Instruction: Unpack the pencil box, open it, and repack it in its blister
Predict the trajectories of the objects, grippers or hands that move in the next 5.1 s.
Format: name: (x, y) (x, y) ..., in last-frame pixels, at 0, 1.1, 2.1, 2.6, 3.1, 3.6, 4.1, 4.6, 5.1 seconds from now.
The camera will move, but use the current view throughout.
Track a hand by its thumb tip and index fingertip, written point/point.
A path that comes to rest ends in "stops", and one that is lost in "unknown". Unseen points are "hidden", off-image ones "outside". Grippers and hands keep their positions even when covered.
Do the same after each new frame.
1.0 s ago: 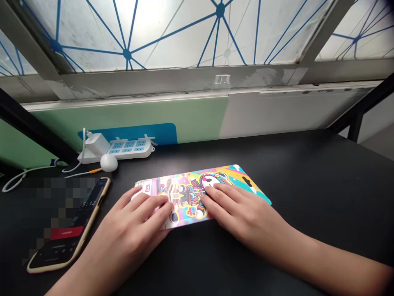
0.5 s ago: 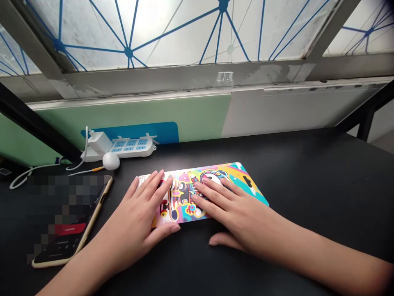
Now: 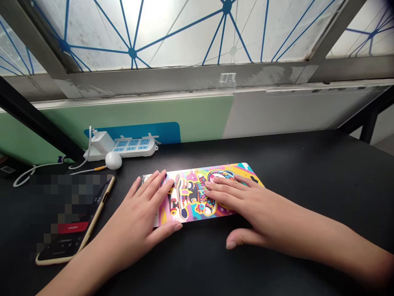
colorful printed backing card: (208, 192) (234, 190) (267, 194) (272, 193) (266, 192) (274, 181) (303, 257) (197, 234) (196, 229)
clear plastic blister tray: hidden (151, 177) (190, 198) (192, 196) (188, 195) (181, 187) (175, 177) (178, 175) (181, 174)
green cartoon pencil box: hidden (163, 205) (184, 198) (186, 195) (182, 193) (177, 185) (174, 174) (176, 173) (178, 173)
left hand: (176, 220)/(175, 181) (175, 219)/(175, 182) (176, 220)/(184, 187) (172, 217)/(180, 185) (168, 212)/(171, 184) (161, 195)/(161, 179) (155, 182)/(159, 169) stops
right hand: (225, 247)/(205, 193) (240, 228)/(221, 188) (224, 232)/(209, 191) (226, 228)/(201, 192) (226, 216)/(201, 189) (254, 189)/(213, 180) (236, 260)/(200, 234) (152, 267)/(144, 237) (155, 282)/(144, 247)

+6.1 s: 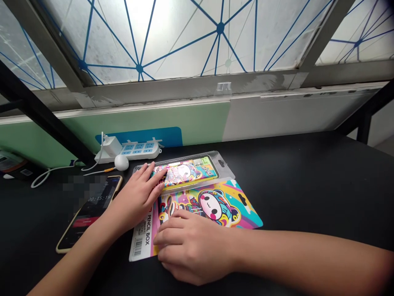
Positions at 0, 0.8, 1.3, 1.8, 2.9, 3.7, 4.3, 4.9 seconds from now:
colorful printed backing card: (197, 215) (147, 228) stops
green cartoon pencil box: (182, 173) (183, 175) (181, 176) (191, 207) (210, 223) (210, 218) (207, 215) (203, 215)
left hand: (162, 183)/(166, 170) (167, 185)/(169, 169) (160, 180)/(154, 158) (151, 219)/(164, 210) (167, 247)/(147, 191) (166, 230)/(172, 211) (170, 244)/(164, 195) (166, 248)/(156, 188)
right hand: (162, 269)/(164, 262) (201, 180)/(201, 164) (203, 181)/(204, 165) (245, 216)/(231, 209) (254, 182)/(245, 186) (255, 202)/(245, 189) (247, 196)/(241, 187) (196, 201)/(199, 201)

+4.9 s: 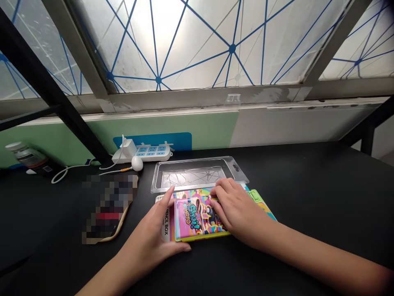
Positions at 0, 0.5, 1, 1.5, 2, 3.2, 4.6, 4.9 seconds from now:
colorful printed backing card: (167, 222) (167, 222) (167, 222) (167, 222) (167, 222) (167, 222) (215, 224) (217, 225)
clear plastic blister tray: (198, 174) (198, 174) (198, 174) (198, 174) (198, 174) (200, 174) (192, 174) (190, 174)
green cartoon pencil box: (217, 214) (214, 211) (216, 210) (217, 213) (207, 168) (199, 175) (189, 174) (188, 174)
left hand: (182, 243)/(174, 186) (172, 244)/(175, 198) (170, 230)/(173, 198) (174, 237)/(167, 189) (182, 180)/(166, 154) (185, 195)/(182, 175) (183, 191)/(179, 174) (182, 191)/(179, 173)
right hand: (210, 200)/(212, 201) (238, 255)/(234, 242) (270, 239)/(256, 193) (261, 226)/(254, 191) (245, 182)/(243, 160) (235, 177)/(224, 170) (223, 215)/(220, 200) (224, 203)/(232, 201)

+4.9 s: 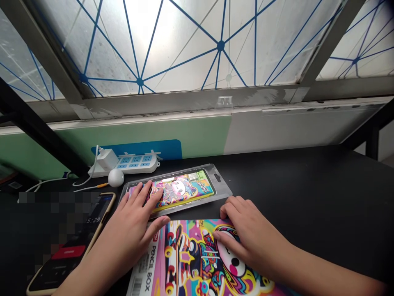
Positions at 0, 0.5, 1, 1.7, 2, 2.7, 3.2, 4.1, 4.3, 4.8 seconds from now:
colorful printed backing card: (206, 259) (226, 258) (252, 214) (270, 217) (274, 212) (256, 221) (265, 221) (211, 226) (211, 226) (207, 229)
clear plastic blister tray: (174, 191) (175, 191) (167, 207) (172, 214) (173, 216) (175, 219) (187, 231) hidden hidden hidden
green cartoon pencil box: (172, 191) (174, 190) (167, 206) (173, 212) (173, 215) (177, 218) (187, 230) hidden hidden hidden
left hand: (164, 213)/(162, 189) (161, 213)/(162, 190) (166, 216)/(166, 194) (167, 224)/(172, 199) (168, 224)/(173, 200) (177, 230)/(179, 204) (151, 203)/(159, 193) (116, 193)/(140, 189) (136, 194)/(144, 187) (153, 200)/(144, 185)
right hand: (215, 229)/(224, 226) (234, 216)/(246, 219) (239, 189)/(243, 192) (244, 190)/(256, 197) (250, 186)/(259, 192) (235, 190)/(246, 201) (247, 209)/(242, 198) (161, 219)/(175, 204) (187, 211)/(191, 190) (228, 202)/(237, 204)

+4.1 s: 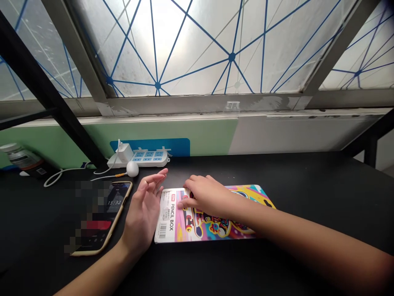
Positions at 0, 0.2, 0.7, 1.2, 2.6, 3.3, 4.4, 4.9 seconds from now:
colorful printed backing card: (217, 214) (217, 213) (213, 216) (212, 201) (211, 226) (220, 237) (213, 206) (218, 205)
clear plastic blister tray: hidden hidden hidden (211, 183) (212, 207) (222, 213) hidden hidden
green cartoon pencil box: hidden hidden hidden (211, 182) (208, 202) (217, 212) hidden hidden
left hand: (144, 176)/(162, 175) (157, 180)/(163, 175) (168, 187)/(159, 175) (154, 174)/(162, 174) (184, 219)/(188, 191) (189, 220)/(191, 186) (187, 214)/(196, 214) (187, 224)/(187, 187)
right hand: (176, 203)/(186, 193) (198, 197)/(200, 182) (233, 193)/(241, 196) (245, 192)/(257, 188) (236, 212)/(227, 193) (242, 224)/(229, 190) (239, 223)/(222, 198) (231, 250)/(214, 198)

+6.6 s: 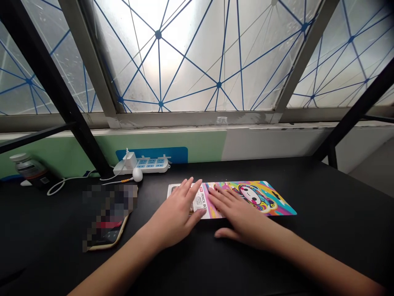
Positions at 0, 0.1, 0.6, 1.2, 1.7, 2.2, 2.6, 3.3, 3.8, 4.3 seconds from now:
colorful printed backing card: (240, 199) (238, 198) (248, 193) (256, 223) (199, 227) stops
clear plastic blister tray: (172, 191) (169, 192) (192, 195) (191, 187) (196, 186) (193, 184) stops
green cartoon pencil box: hidden hidden (193, 196) (188, 187) (192, 187) (192, 187) (191, 187) (191, 194) (204, 231) (212, 235)
left hand: (202, 208)/(198, 182) (204, 209)/(198, 181) (201, 208)/(192, 186) (183, 195)/(178, 181) (184, 195)/(184, 183) (184, 194)/(182, 181) (185, 193)/(181, 179) (173, 205)/(169, 192) (179, 263)/(178, 222) (172, 261)/(165, 209)
right hand: (216, 234)/(207, 197) (201, 231)/(194, 196) (225, 206)/(213, 193) (247, 240)/(225, 227) (174, 249)/(170, 234) (205, 184)/(203, 179) (205, 194)/(203, 179) (226, 196)/(216, 186) (239, 248)/(229, 229) (244, 213)/(235, 208)

